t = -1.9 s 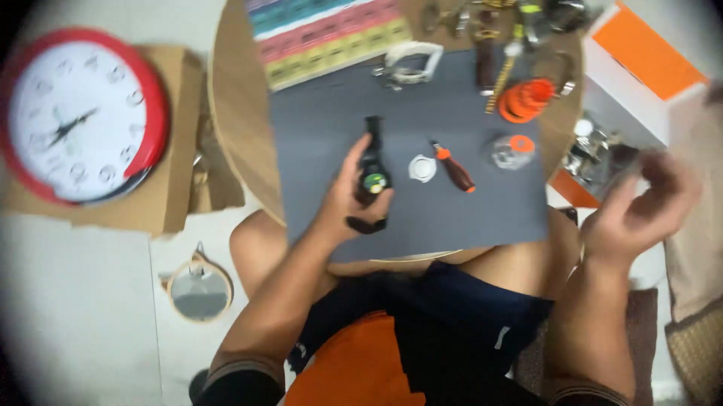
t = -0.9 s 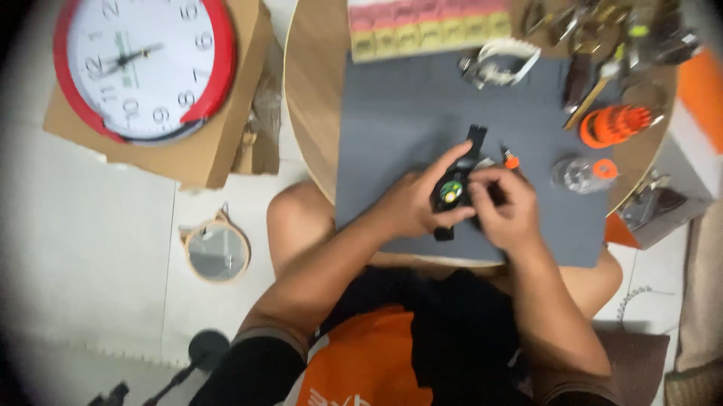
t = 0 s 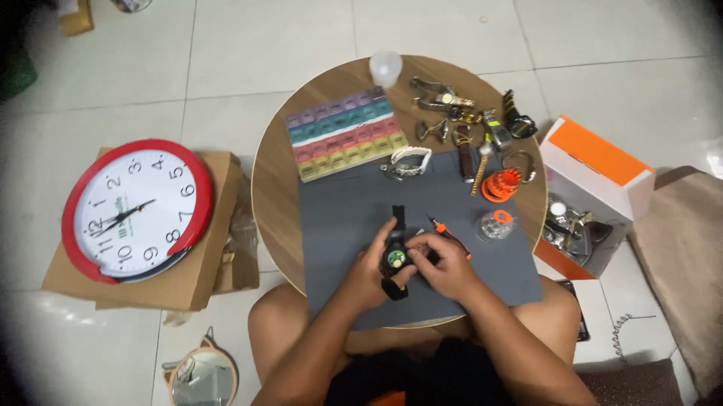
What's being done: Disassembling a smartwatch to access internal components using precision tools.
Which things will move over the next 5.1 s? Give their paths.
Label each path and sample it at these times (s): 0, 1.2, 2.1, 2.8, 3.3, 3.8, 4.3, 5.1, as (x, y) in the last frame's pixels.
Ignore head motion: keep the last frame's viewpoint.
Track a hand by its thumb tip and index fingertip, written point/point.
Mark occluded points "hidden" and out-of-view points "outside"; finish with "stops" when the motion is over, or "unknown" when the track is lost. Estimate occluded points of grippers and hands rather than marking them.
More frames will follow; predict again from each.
black digital watch: (395, 257) (393, 259) (390, 264) (396, 225) (378, 212) (371, 213) (382, 211) (390, 192)
orange and black screwdriver: (450, 238) (450, 238) (450, 238) (450, 238) (439, 203) (415, 212) (432, 205) (432, 193)
small metal screwdriver bit: (430, 219) (430, 219) (430, 219) (430, 219) (423, 187) (396, 203) (425, 194) hidden
left hand: (412, 273)/(393, 219) (407, 276)/(389, 222) (399, 283)/(383, 230) (399, 244)/(385, 193) (384, 225)/(358, 188) (378, 225)/(352, 188) (393, 226)/(366, 185) (394, 211)/(373, 168)
right hand: (413, 253)/(408, 248) (410, 255)/(405, 249) (403, 265)/(402, 253) (413, 227)/(405, 217) (440, 215)/(443, 189) (409, 219)/(408, 203) (429, 201)/(423, 198) (418, 196)/(414, 175)

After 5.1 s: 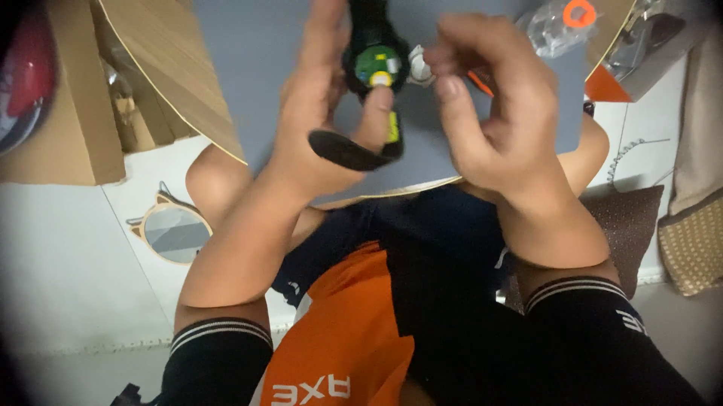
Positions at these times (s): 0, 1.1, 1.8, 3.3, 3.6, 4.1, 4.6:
black digital watch: (377, 65) outside (392, 3) outside outside outside outside
orange and black screwdriver: (480, 81) (463, 81) (472, 69) (424, 61) (431, 31) (442, 34) (442, 34)
small metal screwdriver bit: hidden (425, 53) (471, 33) (354, 105) (354, 105) (360, 106) (403, 99)
left hand: (384, 101)/outside (434, 73)/outside (418, 67)/outside outside outside outside outside/(365, 0)
right hand: (442, 79)/(446, 26) (457, 84)/(464, 22) (472, 96)/(454, 81) (418, 81)/(436, 61) (438, 59)/(452, 22) (368, 115)/(355, 86) (370, 111)/(350, 91)

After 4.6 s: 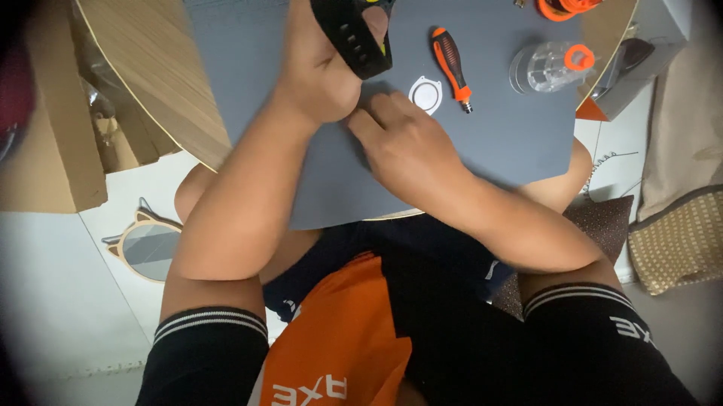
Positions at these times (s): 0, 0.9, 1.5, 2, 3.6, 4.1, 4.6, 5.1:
black digital watch: (352, 27) (452, 38) (455, 50) (454, 49) (384, 74) stops
small metal screwdriver bit: (404, 120) (473, 109) (490, 118) hidden (446, 108) stops
silver metal-link watch: hidden hidden hidden hidden hidden (417, 122) (389, 134) (421, 127)
left hand: (375, 18)/(372, 30) (455, 77)/(467, 3) (459, 77)/(476, 5) (435, 75)/outside (336, 58)/(342, 14) (413, 134)/(444, 111) (390, 142)/(415, 106) (433, 184)/(433, 84)
right hand: (371, 131)/(351, 113) (477, 123)/(491, 103) (484, 123)/(492, 94) (488, 124)/(503, 108) outside (438, 148)/(428, 126) (408, 157)/(403, 125) (436, 153)/(440, 145)

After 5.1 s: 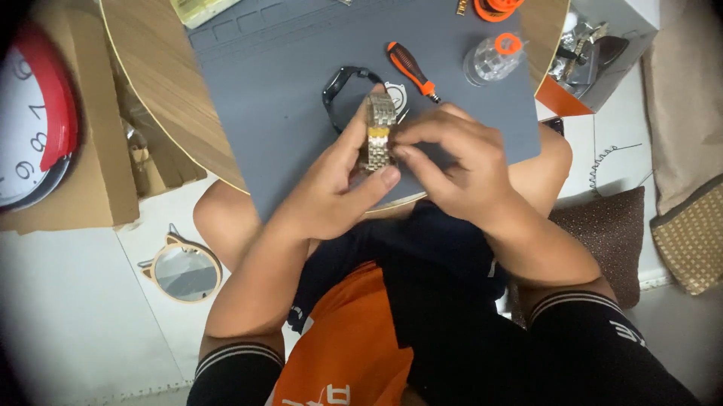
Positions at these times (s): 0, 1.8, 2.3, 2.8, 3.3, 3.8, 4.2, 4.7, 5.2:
brown leather-strap watch: hidden hidden hidden hidden (364, 118) (368, 130) (380, 132) stops

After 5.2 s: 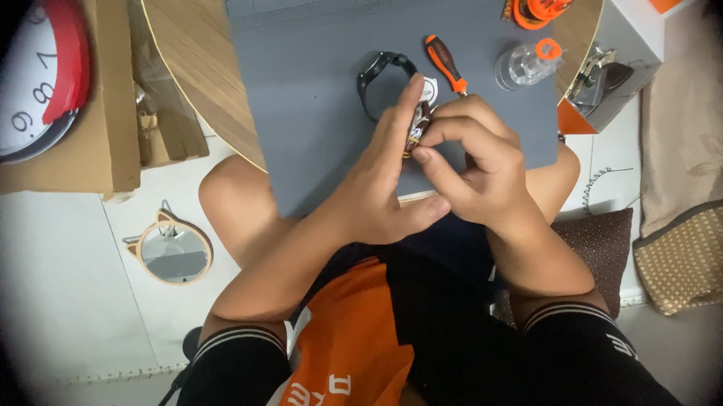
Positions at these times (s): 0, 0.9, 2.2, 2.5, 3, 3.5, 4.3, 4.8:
brown leather-strap watch: (419, 124) (423, 132) (437, 155) (458, 161) (381, 88) (380, 105) (365, 124) (372, 130)
yellow rubber band: (410, 152) hidden (462, 168) (475, 134) (442, 149) (404, 167) (406, 171) (424, 176)
left hand: (441, 198)/(418, 84) (420, 160)/(432, 97) (424, 181)/(439, 131) (442, 186)/(466, 134) (378, 91)/(416, 93) (402, 116)/(408, 113) (395, 123)/(374, 119) (397, 127)/(386, 129)
right hand: (419, 154)/(424, 143) (427, 148)/(444, 152) (487, 171)/(501, 155) (496, 103)/(501, 93) (407, 154)/(419, 155) (426, 197)/(434, 203) (449, 239)/(429, 207) (457, 205)/(470, 210)

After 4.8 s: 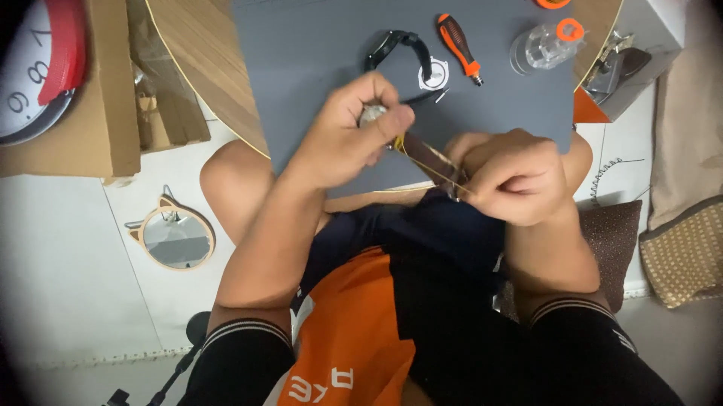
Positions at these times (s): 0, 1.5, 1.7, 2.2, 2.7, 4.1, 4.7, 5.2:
brown leather-strap watch: (378, 120) (391, 146) (364, 128) (358, 117) (348, 99) (332, 103) (316, 95) (335, 96)
yellow rubber band: (432, 169) (419, 174) (420, 172) (432, 157) (407, 131) hidden (449, 108) (441, 110)
left hand: (405, 118)/(393, 119) (412, 152)/(410, 150) (389, 137)/(396, 151) (368, 105)/(398, 120) (344, 85)/(383, 86) (320, 80)/(368, 92) (314, 84)/(342, 78) (325, 91)/(354, 69)
right hand: (465, 200)/(479, 205) (423, 191)/(441, 183) (442, 188)/(464, 194) (445, 185)/(472, 195) (463, 206)/(445, 187) (515, 115)/(512, 112) (455, 114)/(454, 107) (458, 108)/(457, 78)

